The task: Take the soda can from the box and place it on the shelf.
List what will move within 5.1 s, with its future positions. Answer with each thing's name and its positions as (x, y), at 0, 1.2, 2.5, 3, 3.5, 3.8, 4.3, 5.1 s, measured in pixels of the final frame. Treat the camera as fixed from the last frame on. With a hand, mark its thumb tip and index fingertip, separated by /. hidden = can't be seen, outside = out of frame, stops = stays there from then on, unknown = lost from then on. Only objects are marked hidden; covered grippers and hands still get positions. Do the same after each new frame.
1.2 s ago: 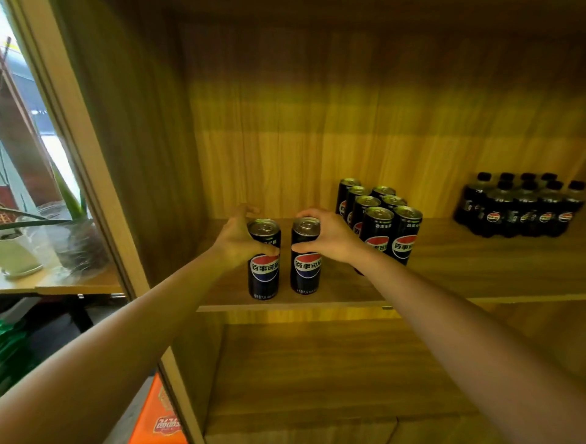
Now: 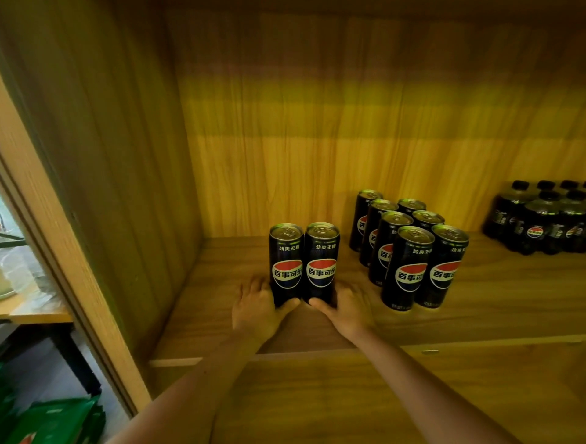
black Pepsi can: (287, 264) (286, 234) stops
black Pepsi can: (320, 263) (317, 234) stops
black Pepsi can: hidden hidden outside outside outside outside outside (361, 420)
left hand: (297, 294)/(271, 272) (279, 316)/(243, 265) outside outside outside outside outside (307, 418)/(261, 293)
right hand: (306, 296)/(321, 286) (306, 319)/(329, 272) outside outside outside outside outside (324, 410)/(339, 311)

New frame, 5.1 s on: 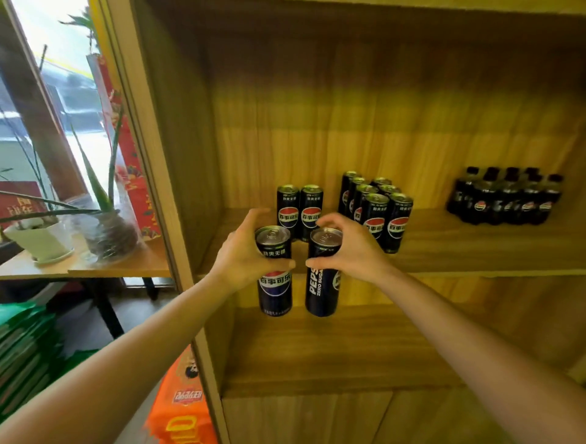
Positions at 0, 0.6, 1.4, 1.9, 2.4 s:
black Pepsi can: (275, 272) (285, 222) (289, 224) stops
black Pepsi can: (323, 273) (316, 225) stops
left hand: (295, 265)/(273, 212) (301, 224)/(288, 187) (294, 248)/(274, 232) (295, 249)/(281, 237) (297, 248)/(277, 231)
right hand: (304, 264)/(315, 223) (299, 210)/(318, 192) (308, 245)/(329, 224) (303, 249)/(321, 241) (302, 247)/(320, 242)

